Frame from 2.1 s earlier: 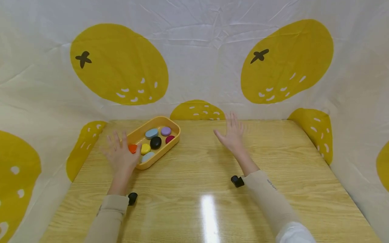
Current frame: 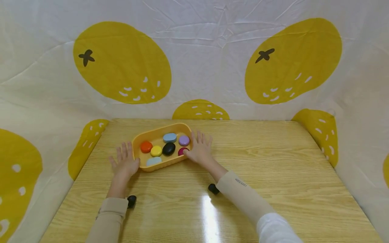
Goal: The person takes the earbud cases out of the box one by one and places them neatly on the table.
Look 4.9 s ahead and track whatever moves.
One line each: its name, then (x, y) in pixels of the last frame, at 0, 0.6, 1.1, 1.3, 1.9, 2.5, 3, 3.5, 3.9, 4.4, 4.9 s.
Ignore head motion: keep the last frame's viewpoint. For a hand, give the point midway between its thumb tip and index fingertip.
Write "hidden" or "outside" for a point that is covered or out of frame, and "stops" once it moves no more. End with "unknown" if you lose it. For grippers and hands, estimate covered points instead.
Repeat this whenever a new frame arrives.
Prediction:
orange plastic tray: (163, 146) (168, 151) (168, 151) (168, 151) (171, 157) (172, 168) (172, 173) stops
black earbud case: (169, 148) (173, 154) (174, 153) (173, 153) (176, 160) (177, 171) (177, 176) stops
magenta earbud case: (183, 151) (188, 156) (188, 156) (188, 156) (190, 167) (192, 181) (192, 187) stops
lavender earbud case: (184, 140) (190, 145) (189, 145) (189, 145) (194, 154) (196, 166) (197, 172) stops
blue oblong earbud case: (170, 138) (175, 141) (175, 141) (175, 141) (180, 148) (183, 158) (183, 163) stops
yellow earbud case: (156, 151) (160, 155) (160, 155) (160, 155) (163, 160) (164, 169) (164, 174) stops
pale gray-blue oval earbud case: (154, 161) (157, 166) (157, 166) (158, 165) (157, 171) (157, 182) (156, 188) stops
left hand: (131, 150) (135, 154) (135, 153) (135, 153) (138, 155) (139, 163) (138, 168) unknown
right hand: (187, 141) (192, 146) (193, 135) (194, 135) (201, 147) (205, 159) unknown

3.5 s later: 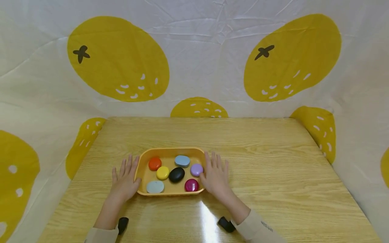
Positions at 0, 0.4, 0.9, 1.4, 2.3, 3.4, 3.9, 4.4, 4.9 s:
black earbud case: (176, 175) (176, 175) (175, 176) (176, 176) (208, 146) (217, 148) stops
right hand: (202, 163) (178, 171) (171, 180) (170, 181) (203, 147) (213, 148) (202, 145) (186, 180) (185, 190)

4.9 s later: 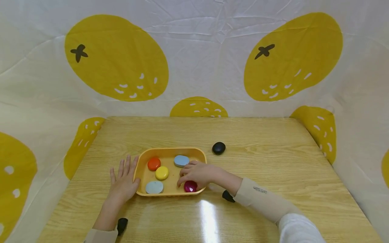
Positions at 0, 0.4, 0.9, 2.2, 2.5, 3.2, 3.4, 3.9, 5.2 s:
magenta earbud case: (191, 186) (190, 186) (188, 182) (231, 147) stops
right hand: (184, 191) (185, 191) (184, 188) (228, 147) (229, 148) (224, 144) (214, 145) (190, 162) (186, 174)

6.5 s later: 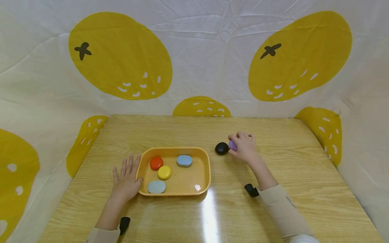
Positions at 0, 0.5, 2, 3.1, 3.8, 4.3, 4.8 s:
lavender earbud case: (233, 145) (247, 149) (250, 151) stops
blue oblong earbud case: (184, 161) (184, 161) (184, 161) (182, 161) (182, 163) (183, 164) (215, 153)
right hand: (229, 145) (243, 149) (202, 148) (180, 164) (179, 166) (179, 168) (210, 157)

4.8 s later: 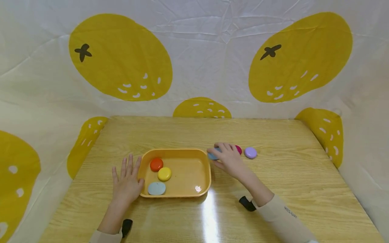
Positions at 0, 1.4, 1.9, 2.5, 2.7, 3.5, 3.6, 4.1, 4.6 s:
blue oblong earbud case: (215, 154) (265, 152) stops
yellow earbud case: (165, 174) (165, 174) (165, 174) (165, 174) (165, 174) (165, 174) (163, 175) (162, 174) (169, 159)
right hand: (210, 158) (263, 154) (259, 148) (206, 152) (187, 160) (162, 177) (160, 178) (158, 179) (165, 167)

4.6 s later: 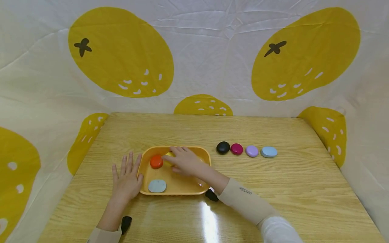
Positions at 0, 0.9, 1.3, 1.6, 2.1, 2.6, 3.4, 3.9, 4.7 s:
yellow earbud case: (170, 157) (218, 155) (222, 160) stops
right hand: (165, 165) (214, 157) (218, 162) (219, 164) (219, 164) (202, 158) (157, 187) (151, 191) (159, 188)

